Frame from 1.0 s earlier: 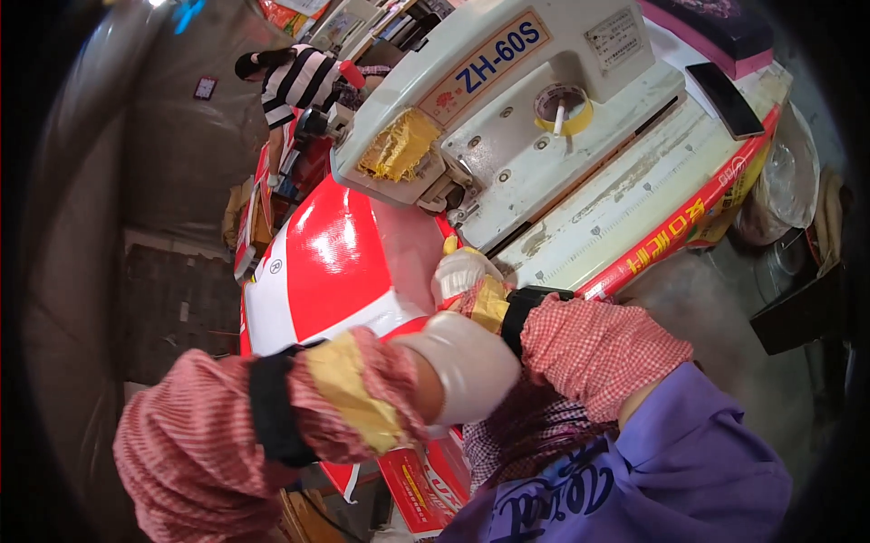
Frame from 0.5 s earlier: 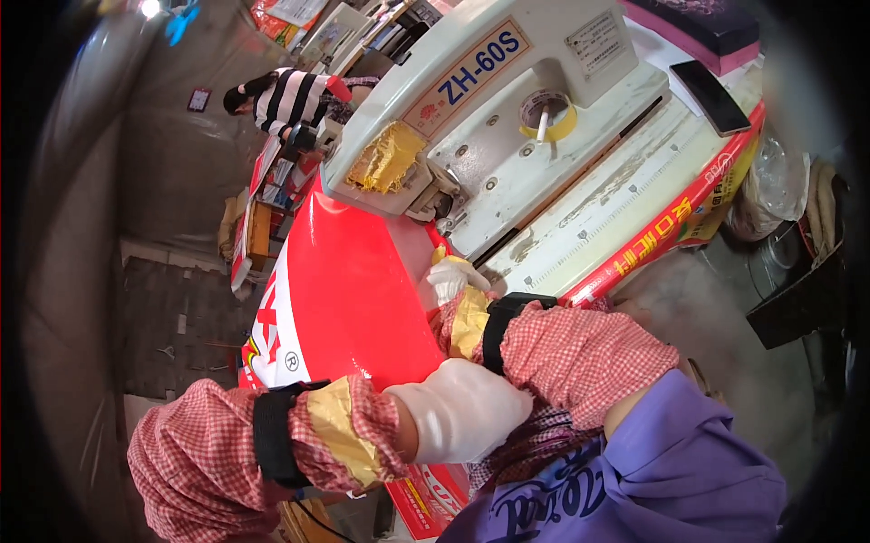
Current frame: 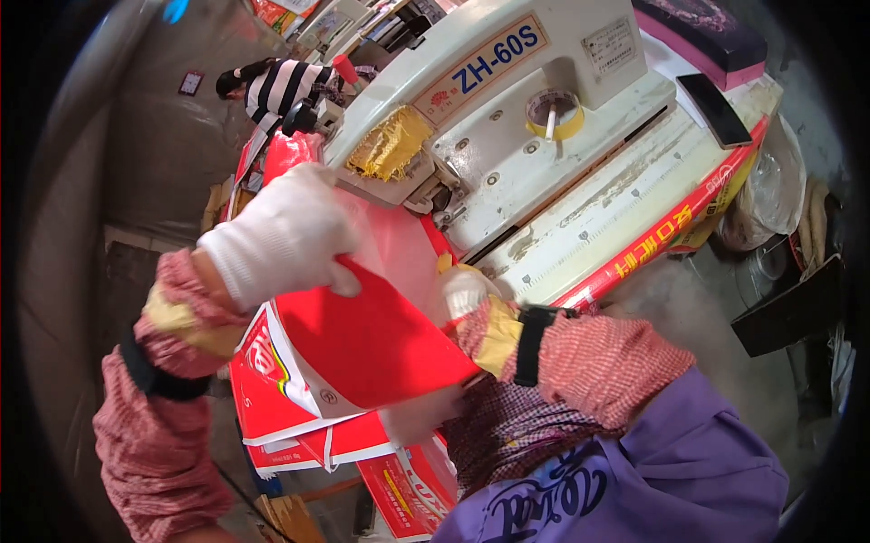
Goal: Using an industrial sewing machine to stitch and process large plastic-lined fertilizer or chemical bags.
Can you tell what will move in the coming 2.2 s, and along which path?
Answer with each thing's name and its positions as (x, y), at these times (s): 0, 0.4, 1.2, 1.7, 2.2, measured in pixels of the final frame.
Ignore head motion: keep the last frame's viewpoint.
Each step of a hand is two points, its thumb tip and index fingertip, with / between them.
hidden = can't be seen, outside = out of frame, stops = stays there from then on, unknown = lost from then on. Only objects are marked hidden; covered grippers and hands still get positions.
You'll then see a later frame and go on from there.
red and white fertilizer bag: (347, 333) (314, 280) (280, 303) (318, 392) (326, 500)
left hand: (358, 312)/(354, 281) (466, 377)/(467, 372) (228, 413)/(225, 413) (312, 491)/(313, 485) outside
right hand: (436, 320)/(431, 292) (453, 277)/(453, 270) (369, 339)/(376, 330) (408, 488)/(409, 488) (366, 405)/(371, 413)

